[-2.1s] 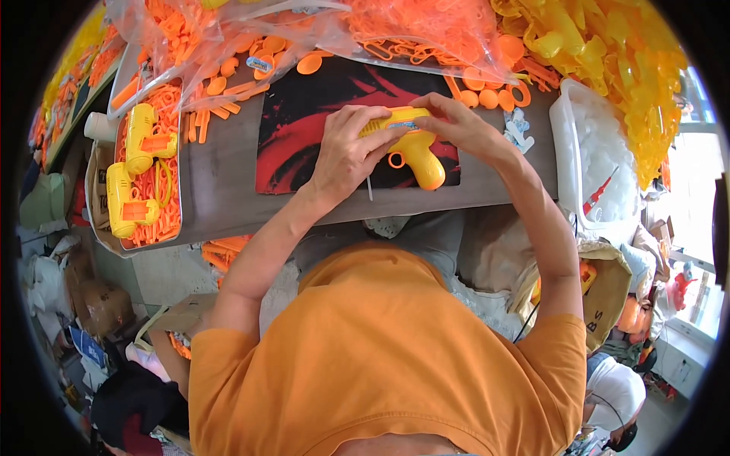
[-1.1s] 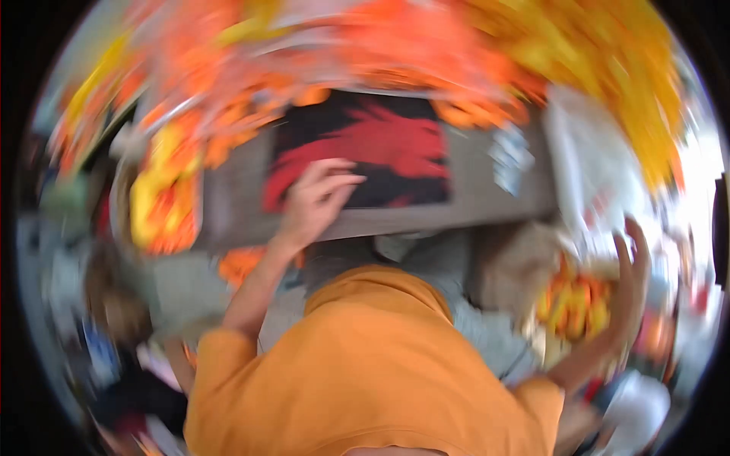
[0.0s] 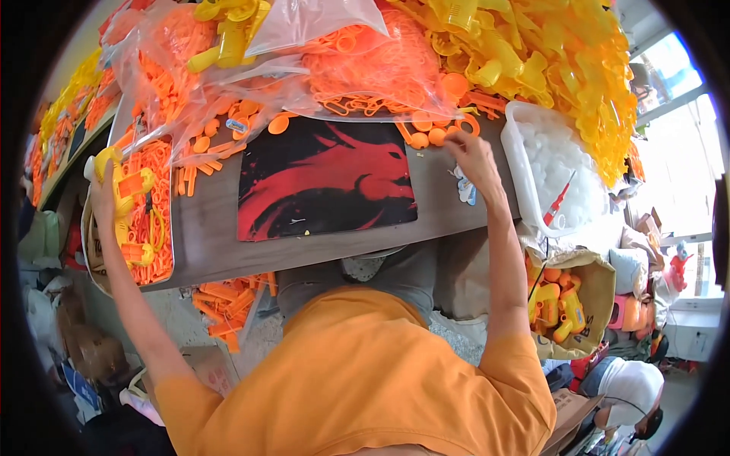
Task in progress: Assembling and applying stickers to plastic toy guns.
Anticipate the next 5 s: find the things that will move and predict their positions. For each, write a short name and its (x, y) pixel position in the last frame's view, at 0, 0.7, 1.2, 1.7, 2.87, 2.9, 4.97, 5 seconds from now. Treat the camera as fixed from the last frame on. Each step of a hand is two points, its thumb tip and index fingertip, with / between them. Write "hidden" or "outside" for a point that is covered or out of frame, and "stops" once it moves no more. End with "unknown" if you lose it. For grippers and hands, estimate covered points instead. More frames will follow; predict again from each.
yellow toy gun: (119, 182) (259, 157) (346, 162) (366, 164) (351, 158) (351, 166) (290, 149) (289, 149)
orange muzzle ring: (467, 124) (464, 115) (451, 119) (392, 149) (373, 147) (372, 152) (264, 128) (264, 128)
left hand: (109, 163)/(97, 162) (272, 164)/(255, 130) (359, 191)/(346, 136) (379, 193)/(367, 140) (366, 188)/(367, 123) (363, 195)/(368, 127) (307, 156)/(266, 126) (311, 160)/(268, 127)
right hand: (447, 147)/(448, 140) (465, 131)/(468, 127) (470, 121)/(454, 115) (399, 129)/(381, 124) (374, 134)/(378, 130) (376, 138)/(379, 134) (320, 179)/(324, 173) (317, 183)/(323, 174)

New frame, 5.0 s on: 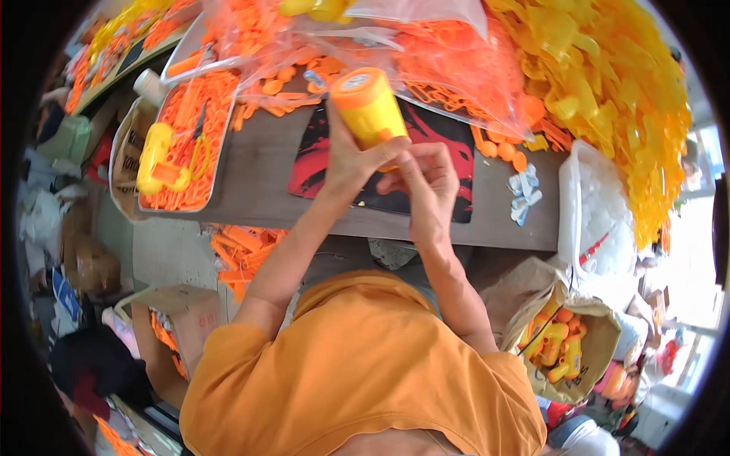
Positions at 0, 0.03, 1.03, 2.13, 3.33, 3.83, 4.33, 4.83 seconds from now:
yellow toy gun: (374, 116) (374, 116) (398, 152) (402, 171) (384, 175) (409, 171) (436, 203) (434, 207)
orange domed rear cap: hidden hidden hidden hidden (440, 133) (426, 158) hidden hidden
left hand: (393, 128)/(355, 86) (395, 134)/(356, 88) (400, 178)/(380, 125) (404, 198)/(396, 149) (391, 203)/(377, 153) (416, 199)/(413, 137) (429, 225)/(449, 179) (425, 228)/(446, 188)
right hand: (398, 154)/(403, 150) (394, 157)/(400, 151) (530, 112)/(535, 108) (534, 123)/(532, 117) (435, 144)/(439, 120) (428, 180)/(426, 143) (451, 147)/(434, 152) (441, 161)/(430, 169)

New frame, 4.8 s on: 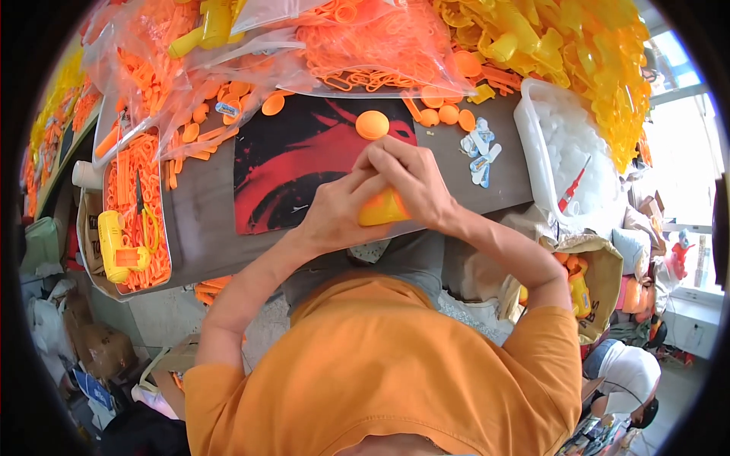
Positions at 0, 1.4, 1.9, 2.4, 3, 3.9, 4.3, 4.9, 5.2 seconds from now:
yellow toy gun: (384, 205) (329, 192) (329, 195) (327, 201) (259, 237) (319, 191) (344, 192) (336, 185) (313, 190)
orange muzzle ring: hidden hidden hidden (295, 160) (223, 203) (311, 137) (329, 147) (329, 152) (341, 152)
orange domed rear cap: hidden (318, 160) (326, 171) (351, 242) (286, 275) hidden hidden hidden hidden
small orange grip cap: (429, 116) (399, 162) hidden hidden (326, 227) (378, 225) (397, 246) (362, 264) (309, 251)
left hand: (384, 225)/(392, 181) (340, 204)/(300, 143) (350, 213)/(312, 155) (309, 192)/(289, 158) (252, 226)/(236, 203) (332, 189)/(310, 135) (355, 194)/(318, 127) (359, 184)/(314, 135) (352, 183)/(334, 126)
right hand: (376, 156)/(369, 166) (402, 176)/(392, 147) (368, 119)/(338, 148) (372, 188)/(373, 192) (353, 18)/(363, 15) (377, 165)/(382, 156) (362, 174)/(372, 168) (362, 182)/(344, 162) (369, 109)/(364, 110)

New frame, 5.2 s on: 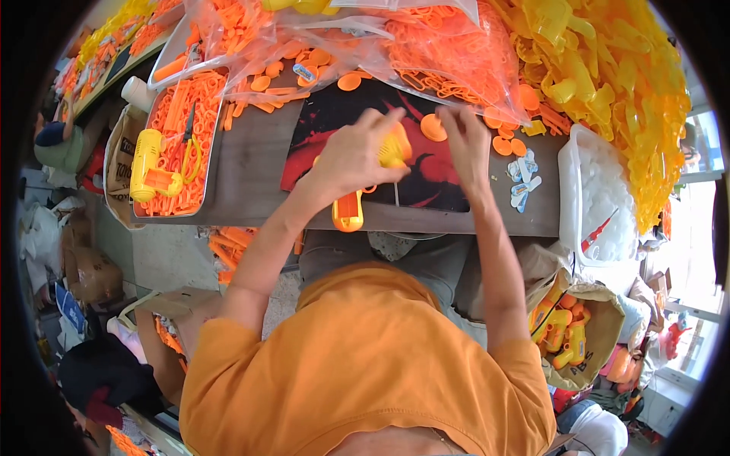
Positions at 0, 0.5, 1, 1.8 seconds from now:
yellow toy gun: (367, 169) (381, 170) (403, 169) (406, 164)
orange muzzle ring: (403, 141) (426, 162) (434, 161) (445, 160)
orange domed rear cap: hidden (343, 167) (379, 159) (366, 155)
small orange grip cap: (348, 225) (353, 221) (389, 214) (376, 216)
orange oblong trim piece: hidden (424, 81) (414, 146) hidden
left hand: (405, 172)/(401, 116) (360, 182)/(362, 143) (395, 172)/(395, 139) (380, 154)/(382, 140)
right hand: (436, 111)/(430, 112) (436, 90)/(433, 85) (408, 153)/(416, 147) (524, 195)/(532, 190)

